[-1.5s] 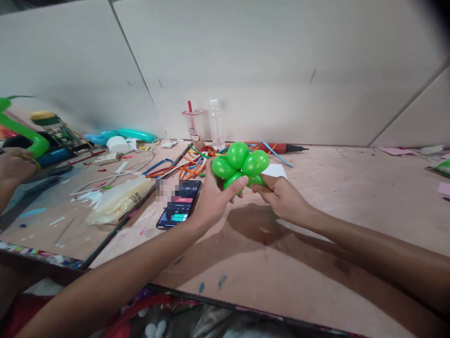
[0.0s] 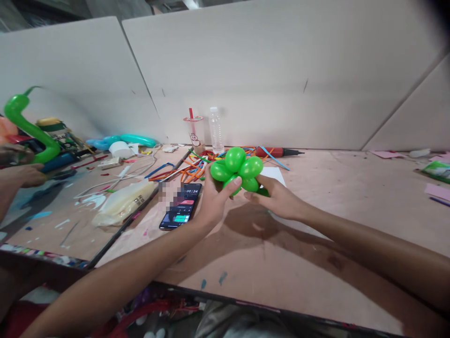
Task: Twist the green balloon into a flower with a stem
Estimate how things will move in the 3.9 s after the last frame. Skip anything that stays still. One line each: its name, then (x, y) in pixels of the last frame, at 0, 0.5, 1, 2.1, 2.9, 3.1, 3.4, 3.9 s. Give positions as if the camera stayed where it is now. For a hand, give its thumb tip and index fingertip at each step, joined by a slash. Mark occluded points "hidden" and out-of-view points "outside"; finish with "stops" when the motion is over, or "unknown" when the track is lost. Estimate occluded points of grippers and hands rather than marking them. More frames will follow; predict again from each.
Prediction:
green balloon flower: (237, 172) (226, 164) (229, 165) (245, 180) (240, 174) (237, 171) (237, 171) (253, 164)
left hand: (239, 177)/(223, 167) (226, 165)/(213, 163) (232, 169)/(218, 163) (249, 186)/(231, 165) (247, 179)/(225, 164) (243, 176)/(221, 163) (243, 176)/(221, 163) unknown
right hand: (245, 191)/(247, 189) (252, 177)/(251, 189) (249, 187)/(258, 195) (251, 184)/(259, 194) (248, 184)/(255, 195) (248, 186)/(261, 196) (250, 187)/(260, 194) (266, 186)/(261, 182)

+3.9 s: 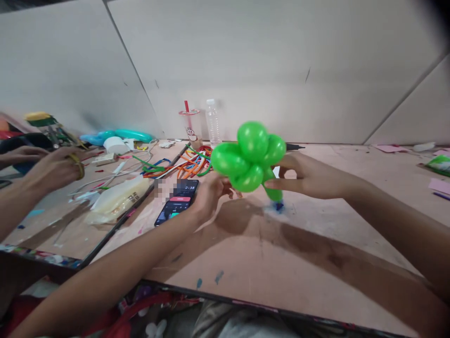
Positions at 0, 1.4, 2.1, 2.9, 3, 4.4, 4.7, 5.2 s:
green balloon flower: (250, 160) (260, 154) (241, 172) (245, 173) (246, 176) (240, 186) (250, 183) (263, 151)
right hand: (265, 183)/(259, 178) (255, 163)/(253, 171) (256, 183)/(254, 167) (255, 171)/(264, 184) (256, 174)/(262, 181) (258, 191)/(255, 185) (268, 187)/(269, 184) (265, 159)/(279, 181)

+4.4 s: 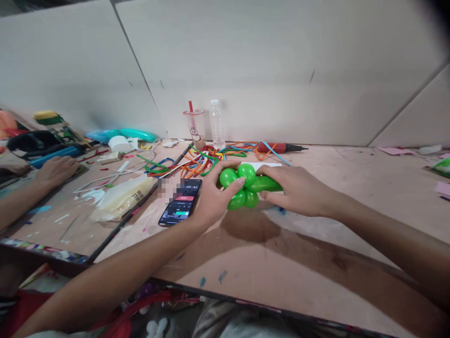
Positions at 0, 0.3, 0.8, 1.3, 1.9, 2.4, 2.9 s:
green balloon flower: (244, 186) (254, 183) (268, 152) (283, 159) (270, 169) (262, 159) (264, 164)
left hand: (247, 179)/(242, 166) (252, 187)/(244, 168) (263, 211)/(258, 180) (270, 209)/(268, 204) (260, 195)/(253, 213) (261, 186)/(256, 186) (259, 187)/(257, 196)
right hand: (261, 192)/(259, 185) (272, 188)/(273, 184) (270, 160)/(284, 182) (265, 179)/(260, 182) (254, 180)/(270, 198) (252, 178)/(267, 195) (255, 179)/(270, 187)

